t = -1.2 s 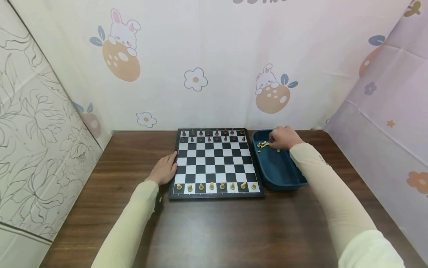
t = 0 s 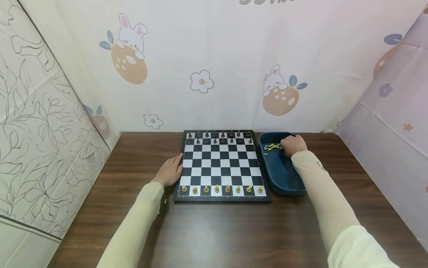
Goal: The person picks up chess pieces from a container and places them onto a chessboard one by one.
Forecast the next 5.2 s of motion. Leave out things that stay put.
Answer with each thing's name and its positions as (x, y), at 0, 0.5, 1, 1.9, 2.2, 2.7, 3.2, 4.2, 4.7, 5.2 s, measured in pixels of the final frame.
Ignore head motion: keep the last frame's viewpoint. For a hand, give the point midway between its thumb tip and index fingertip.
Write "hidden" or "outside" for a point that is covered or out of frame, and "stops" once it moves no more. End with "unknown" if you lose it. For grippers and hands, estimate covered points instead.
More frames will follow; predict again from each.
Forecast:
gold chess pawn: hidden hidden hidden (267, 156) (260, 164) (258, 172) (255, 179) stops
right hand: (294, 151) (294, 152) (291, 148) (277, 158) (270, 165) (262, 178) (261, 179) (278, 153) (281, 151) (276, 153)

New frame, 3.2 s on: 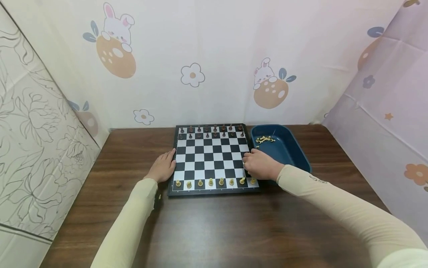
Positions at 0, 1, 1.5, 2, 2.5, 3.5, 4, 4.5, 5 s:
gold chess pawn: (257, 147) (257, 147) (257, 147) hidden hidden hidden (250, 149) (241, 165) (240, 171)
right hand: (254, 171) (270, 146) (273, 143) (268, 146) (267, 147) (266, 145) (260, 149) (247, 167) (245, 171)

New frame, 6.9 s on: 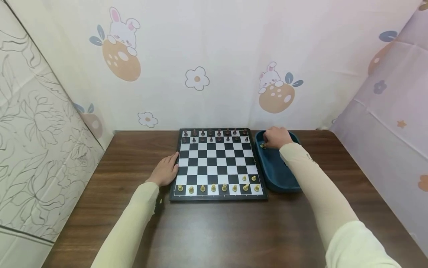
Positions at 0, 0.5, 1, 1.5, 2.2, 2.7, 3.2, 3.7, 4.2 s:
gold chess pawn: hidden hidden hidden (263, 145) (235, 174) (234, 179) stops
right hand: (274, 144) (272, 146) (275, 146) (271, 145) (243, 176) (242, 181) (259, 161) (277, 149) (275, 148)

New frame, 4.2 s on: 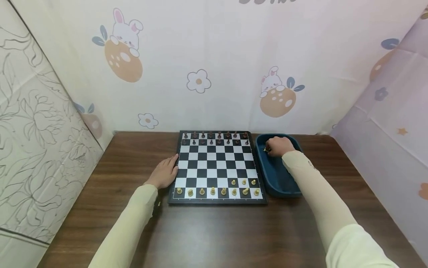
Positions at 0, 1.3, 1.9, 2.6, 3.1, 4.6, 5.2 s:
gold chess pawn: hidden (262, 147) (233, 168) (222, 180) stops
right hand: (275, 152) (271, 147) (240, 169) (229, 182) (230, 180) (282, 147) (285, 147)

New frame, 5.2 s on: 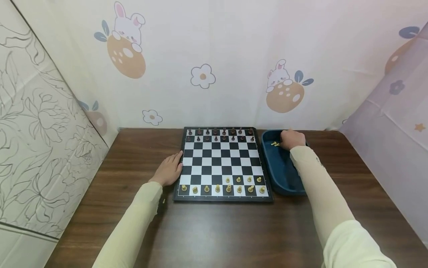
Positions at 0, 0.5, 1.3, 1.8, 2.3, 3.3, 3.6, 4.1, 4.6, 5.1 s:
gold chess pawn: hidden hidden (249, 150) (220, 169) (217, 178) stops
right hand: (292, 144) (288, 145) (258, 152) (225, 172) (222, 179) (286, 145) (294, 145) (296, 147) (295, 148) (294, 150)

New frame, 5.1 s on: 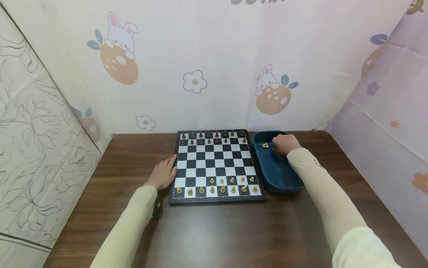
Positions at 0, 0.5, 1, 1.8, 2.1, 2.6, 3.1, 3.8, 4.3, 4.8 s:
gold chess pawn: hidden hidden (242, 151) (208, 170) (201, 177) stops
right hand: (283, 149) (279, 146) (253, 152) (216, 169) (208, 176) (205, 178) (208, 174) (260, 143) (275, 143) (273, 146)

